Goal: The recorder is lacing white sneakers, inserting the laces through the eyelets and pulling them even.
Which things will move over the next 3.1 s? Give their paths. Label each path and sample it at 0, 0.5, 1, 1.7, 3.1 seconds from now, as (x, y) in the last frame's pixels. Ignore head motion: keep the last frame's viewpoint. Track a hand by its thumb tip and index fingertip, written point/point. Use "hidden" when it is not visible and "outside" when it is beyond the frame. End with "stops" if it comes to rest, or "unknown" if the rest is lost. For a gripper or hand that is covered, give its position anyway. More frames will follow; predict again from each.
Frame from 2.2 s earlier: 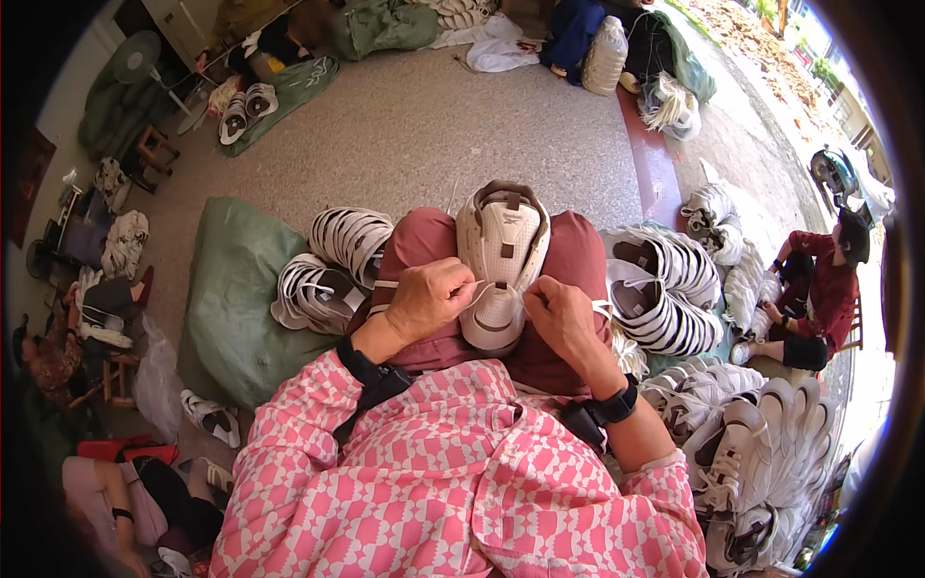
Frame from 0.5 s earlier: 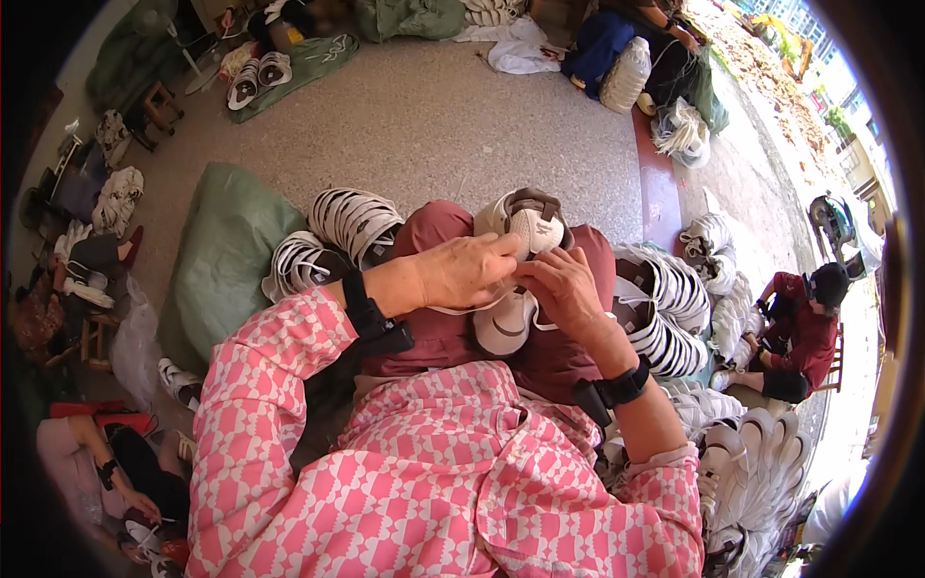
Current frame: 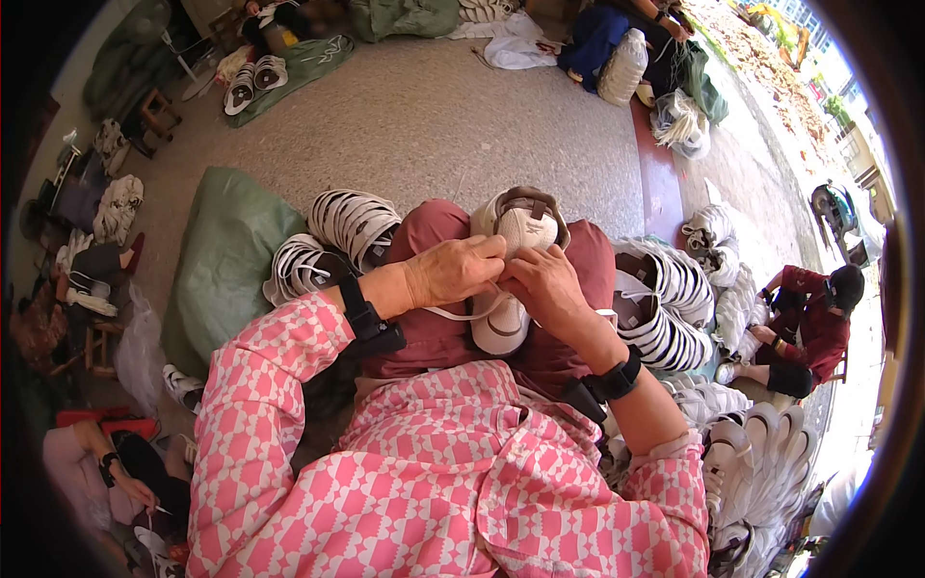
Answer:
white flat shoelace: (493, 305) (530, 300) (520, 298) (527, 292) (513, 275)
left hand: (491, 287)/(490, 273) (518, 284)/(518, 276) (521, 282)/(528, 283) (525, 278)/(532, 273) (504, 247)/(514, 257)
right hand: (508, 285)/(505, 278) (575, 317)/(568, 298) (535, 303)/(542, 278) (537, 300)/(548, 283) (518, 244)/(512, 233)

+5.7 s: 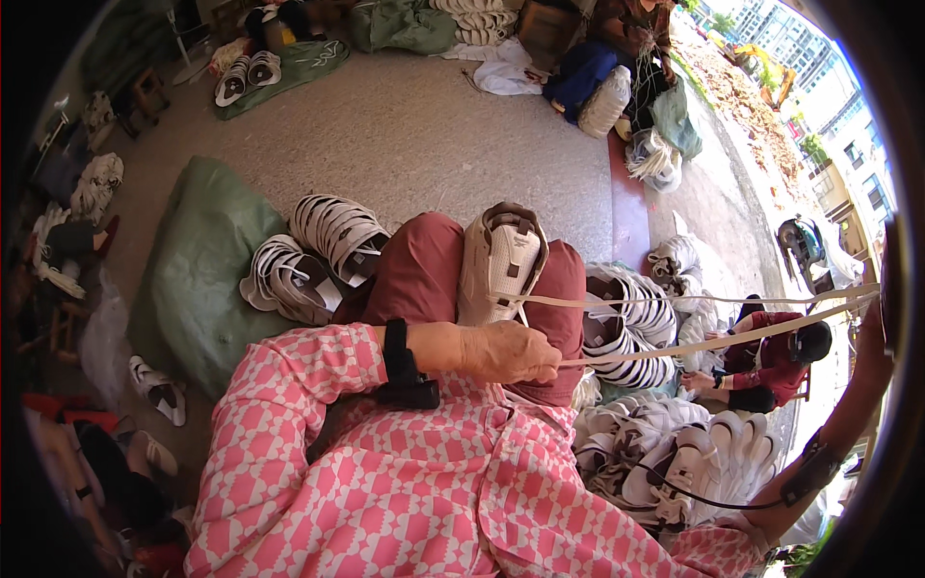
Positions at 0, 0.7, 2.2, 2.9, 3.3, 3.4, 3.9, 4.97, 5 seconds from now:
white flat shoelace: (694, 299) (506, 296) (512, 307) (510, 301) (475, 264) (476, 266) (490, 294) (485, 278) (483, 278)
left hand: (548, 384)/(549, 370) (399, 256)/(392, 256) (512, 292)/(517, 285) (494, 252)/(494, 250) (261, 14)/(254, 15) (284, 55)/(280, 42) (466, 314)/(466, 304) (310, 174)/(321, 193) (280, 170)/(292, 185)

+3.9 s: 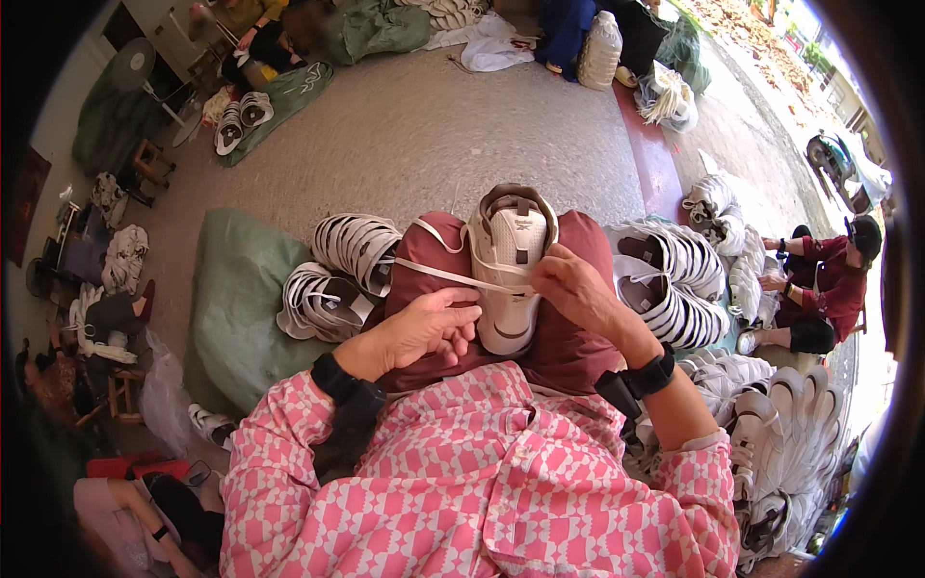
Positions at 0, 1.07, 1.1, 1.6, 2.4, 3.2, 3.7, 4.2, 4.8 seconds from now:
white flat shoelace: (499, 288) (480, 277) (479, 277) (486, 289) (506, 292) (496, 298) (495, 298) (534, 280) (527, 281)
left hand: (475, 316)/(479, 302) (282, 221)/(298, 236) (258, 224)/(272, 235) (176, 272)/(186, 255) (480, 284)/(472, 289) (486, 289)/(499, 250) (487, 288)/(485, 267) (508, 301)/(498, 282) (500, 287)/(494, 281)
right hand: (534, 287)/(535, 278) (559, 250)/(556, 259) (563, 251)/(561, 256) (535, 261)/(535, 263) (564, 290)/(559, 284) (515, 277)/(510, 270) (502, 281)/(499, 276) (613, 198)/(605, 202) (587, 207)/(569, 205)

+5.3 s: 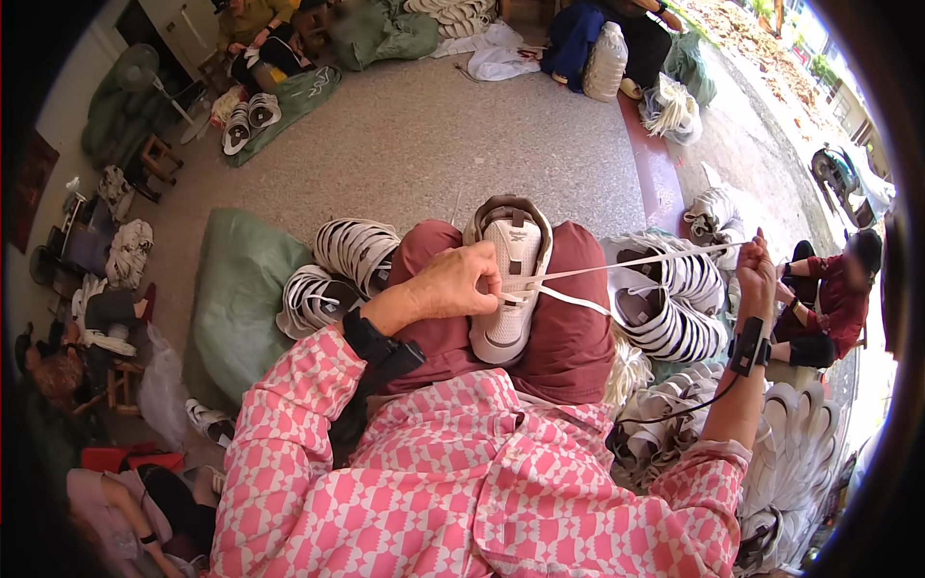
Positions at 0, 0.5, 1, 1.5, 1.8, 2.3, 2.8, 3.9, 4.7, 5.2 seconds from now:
white flat shoelace: (532, 280) (529, 282) (500, 283) (502, 283) (523, 284) (526, 292) (519, 298) (494, 262) (478, 276) (495, 283)
left hand: (491, 301)/(488, 293) (549, 324)/(568, 300) (381, 244)/(397, 259) (394, 268)/(396, 265) (518, 267)/(523, 261) (524, 273)/(524, 265) (523, 276)/(523, 269) (309, 180)/(304, 179) (365, 230)/(389, 233) (256, 232)/(272, 226)
right hand: (759, 236)/(753, 227) (752, 248)/(744, 232) (743, 272)/(735, 266) (672, 254)/(666, 248) (562, 284)/(555, 279) (552, 289)/(545, 289) (545, 270)/(547, 252) (539, 277)/(537, 260) (523, 274)/(525, 263) (642, 236)/(635, 224)

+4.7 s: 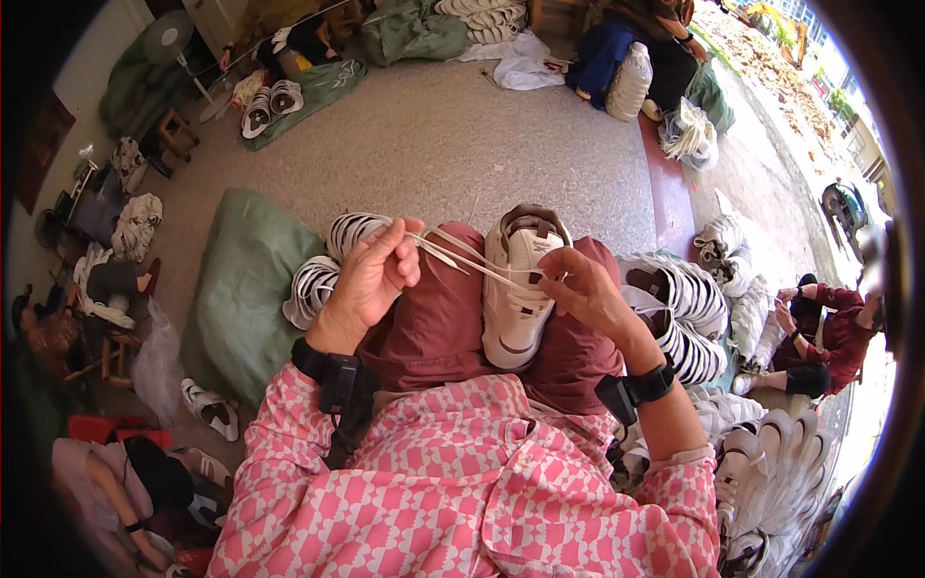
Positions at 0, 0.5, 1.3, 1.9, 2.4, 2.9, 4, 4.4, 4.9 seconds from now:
white flat shoelace: (503, 280) (520, 289) (521, 298) (519, 300) (512, 299) (504, 307) (536, 287) (541, 279) (541, 279)
left hand: (396, 221)/(419, 227) (280, 211)/(297, 207) (390, 224)/(403, 236) (495, 281)/(491, 278) (500, 286)/(500, 255) (498, 283)/(511, 263) (503, 295)/(494, 286) (525, 283)/(517, 272) (514, 250)/(510, 247)
right hand: (546, 283)/(548, 273) (664, 258)/(658, 245) (589, 304)/(579, 303) (523, 312)/(517, 291) (535, 301)/(531, 279) (521, 284)/(516, 275) (688, 222)/(683, 219) (765, 282)/(764, 279) (680, 257)/(673, 251)

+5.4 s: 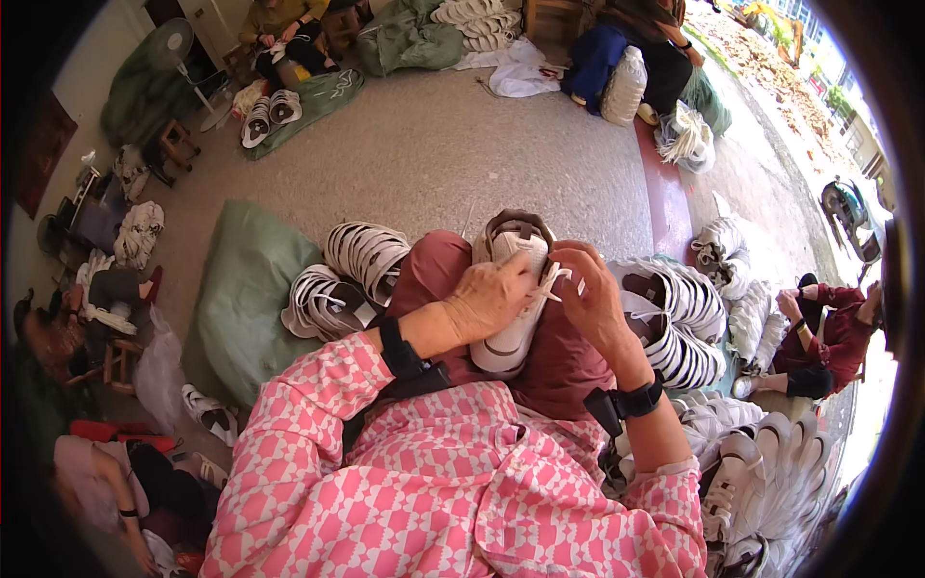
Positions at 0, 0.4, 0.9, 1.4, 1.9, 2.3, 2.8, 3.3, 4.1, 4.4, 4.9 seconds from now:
white flat shoelace: (543, 289) (536, 284) (496, 285) (493, 285) (509, 294) (508, 293) (509, 297) (510, 296) (538, 294) stops
left hand: (529, 301)/(528, 285) (499, 308)/(492, 319) (236, 230)/(250, 243) (209, 238)/(218, 229) (265, 231)/(291, 229) (491, 271)/(492, 266) (497, 277)/(494, 274) (505, 277)/(498, 275) (516, 277)/(518, 268) (504, 276)/(517, 239) (505, 281)/(528, 226)
right hand: (571, 282)/(559, 259) (610, 306)/(602, 293) (769, 472)/(765, 455) (735, 482)/(717, 478) (570, 301)/(577, 290) (558, 316)/(562, 321) (557, 320)/(559, 326) (553, 323)/(558, 327) (711, 320)/(700, 319) (756, 350)/(753, 345) (590, 302)/(585, 294)

